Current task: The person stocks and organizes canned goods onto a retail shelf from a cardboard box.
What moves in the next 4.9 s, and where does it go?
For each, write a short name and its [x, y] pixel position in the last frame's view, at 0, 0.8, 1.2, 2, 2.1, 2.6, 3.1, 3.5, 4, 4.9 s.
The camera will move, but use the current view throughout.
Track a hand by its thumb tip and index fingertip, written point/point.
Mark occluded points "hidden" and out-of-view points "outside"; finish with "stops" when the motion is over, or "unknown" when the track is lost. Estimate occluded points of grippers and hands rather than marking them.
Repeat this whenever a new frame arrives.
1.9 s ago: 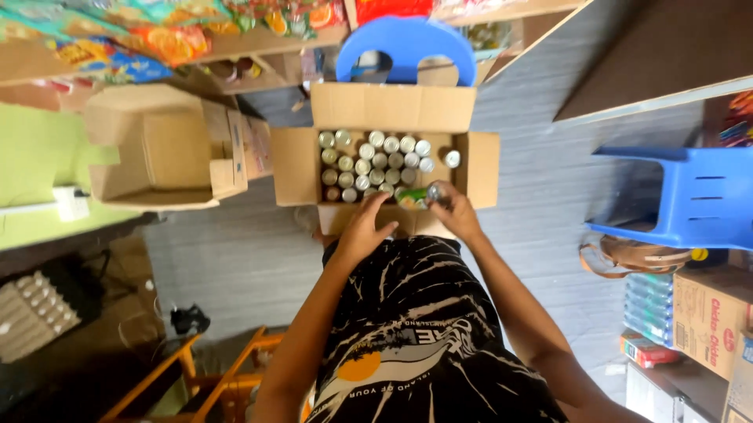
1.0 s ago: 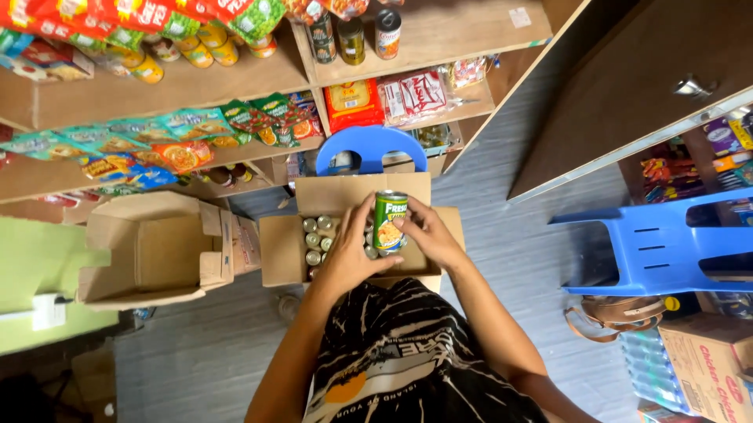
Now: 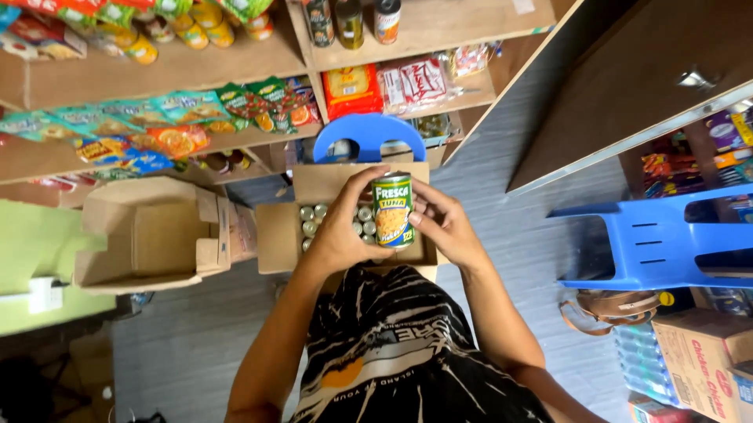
green Fresca tuna can: [393, 210] [451, 155] outside outside outside hidden hidden hidden hidden hidden
white and orange tuna can: [387, 19] [387, 19] hidden hidden hidden hidden hidden hidden [401, 16] [437, 122]
left hand: [395, 248]/[381, 169] [440, 197]/[460, 131] [474, 44]/outside outside outside outside outside [406, 56]/[413, 14] [406, 38]/outside [439, 129]/[424, 94]
right hand: [408, 217]/[404, 179] [431, 180]/[470, 132] [593, 21]/outside outside outside outside unknown

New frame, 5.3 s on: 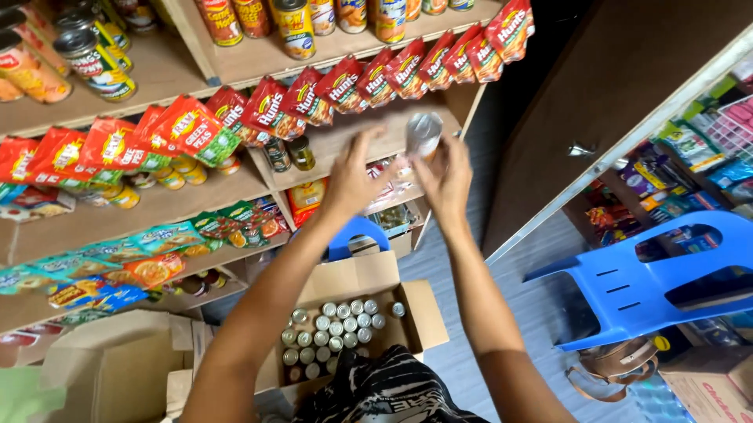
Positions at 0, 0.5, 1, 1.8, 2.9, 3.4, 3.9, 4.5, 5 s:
white and orange tuna can: [422, 135] outside outside outside outside stops
left hand: [395, 163]/[382, 130] [356, 106]/[345, 60] [352, 115]/[344, 76] [355, 118]/[347, 78] [310, 237]/[299, 216] [303, 249]/[293, 229] [315, 227]/[306, 205] [367, 109]/[359, 55] [364, 107]/[355, 51]
right hand: [414, 156]/[440, 130] outside [485, 5]/outside [490, 4]/outside outside unknown

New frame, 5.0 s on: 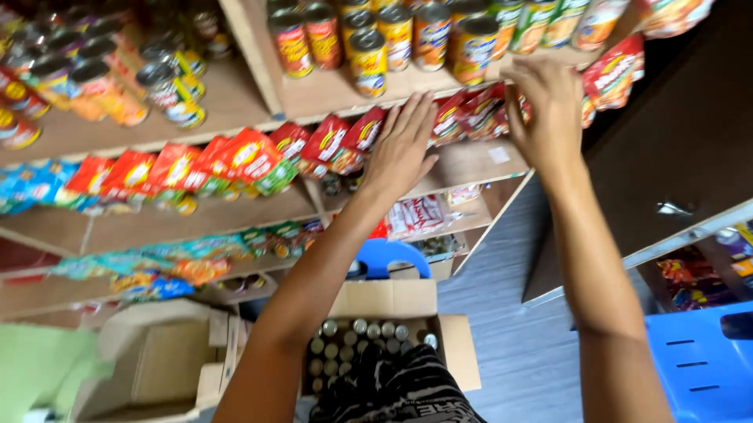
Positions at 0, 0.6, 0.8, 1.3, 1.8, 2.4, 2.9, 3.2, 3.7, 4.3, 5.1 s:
red and yellow Family's sardine can: hidden hidden [313, 376] [313, 376] [317, 374] [310, 362] [304, 372] [292, 358] [290, 349] [258, 343] [40, 153]
left hand: [432, 161]/[433, 106] [356, 327]/[347, 300] [343, 364]/[332, 346] [335, 386]/[323, 375] [325, 382]/[317, 376] [322, 373]/[321, 374] [303, 386]/[292, 373] [282, 371]/[272, 345] [294, 359]/[278, 329] [283, 357]/[262, 322] [69, 163]/outside
right hand: [511, 100]/[507, 76] [389, 340]/[385, 329] [390, 366]/[385, 354] [386, 386]/[387, 373] [387, 396]/[386, 383] [383, 401]/[382, 387] [340, 381]/[340, 360] [309, 371]/[307, 350] [311, 371]/[319, 328] [306, 354]/[307, 315] [315, 357]/[317, 326]

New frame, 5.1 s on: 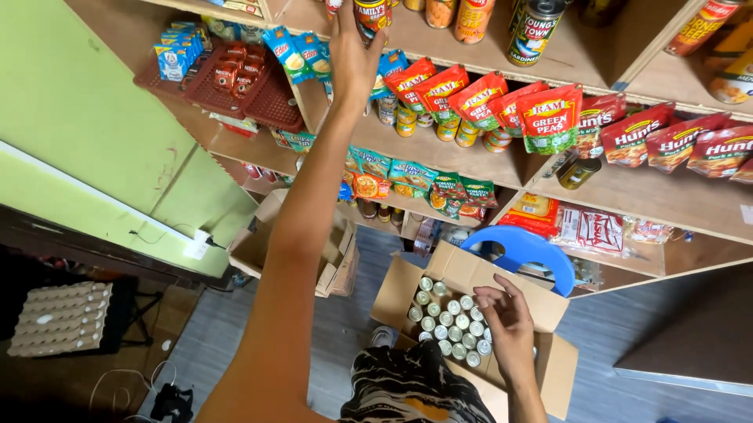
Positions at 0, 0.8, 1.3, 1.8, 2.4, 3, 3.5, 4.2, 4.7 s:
red and white can: [333, 6] [333, 6] outside outside outside [336, 22] hidden hidden hidden
right hand: [483, 302]/[494, 277] [476, 305]/[485, 279] [482, 307]/[493, 281] [477, 305]/[487, 279] [477, 304]/[487, 278] [478, 307]/[485, 282] [448, 321]/[447, 308] [451, 351]/[452, 354] [467, 367]/[473, 354]

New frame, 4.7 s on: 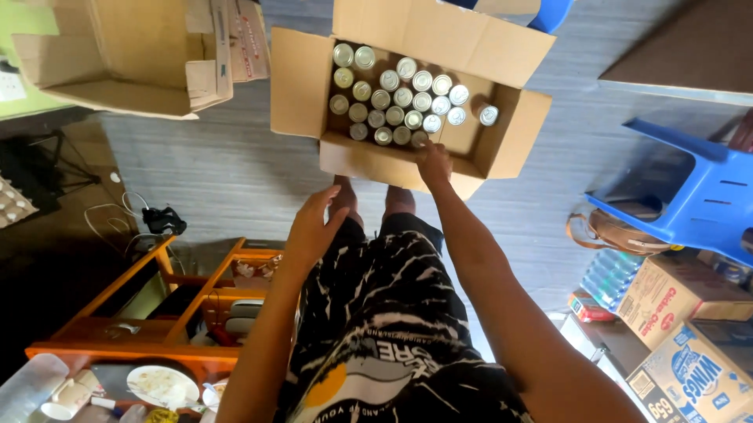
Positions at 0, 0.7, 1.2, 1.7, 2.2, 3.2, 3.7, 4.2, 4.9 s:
yellow-labelled can: [420, 140] [421, 134] [414, 147] [332, 170] [352, 198] [409, 231] [638, 200] hidden hidden
left hand: [346, 211]/[337, 187] [339, 212]/[330, 192] [373, 204]/[353, 157] [343, 186]/[335, 136] [349, 214]/[344, 142] [401, 283]/[405, 185] unknown
right hand: [417, 160]/[423, 142] [413, 143]/[426, 124] [443, 151]/[436, 128] [340, 239]/[359, 161] [339, 263]/[396, 172] [394, 296]/[490, 194] [566, 261]/outside unknown

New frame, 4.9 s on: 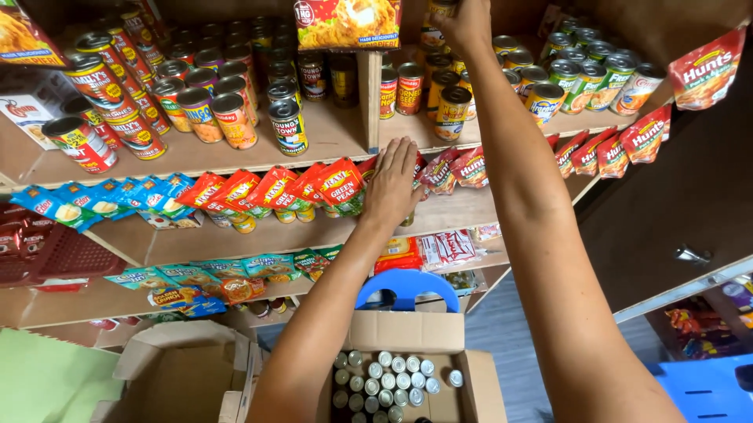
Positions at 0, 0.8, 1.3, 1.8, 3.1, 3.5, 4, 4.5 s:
white and orange tuna can: [454, 378] [454, 378] [454, 378] [454, 378] [448, 381] [460, 408] [435, 367] [442, 373]

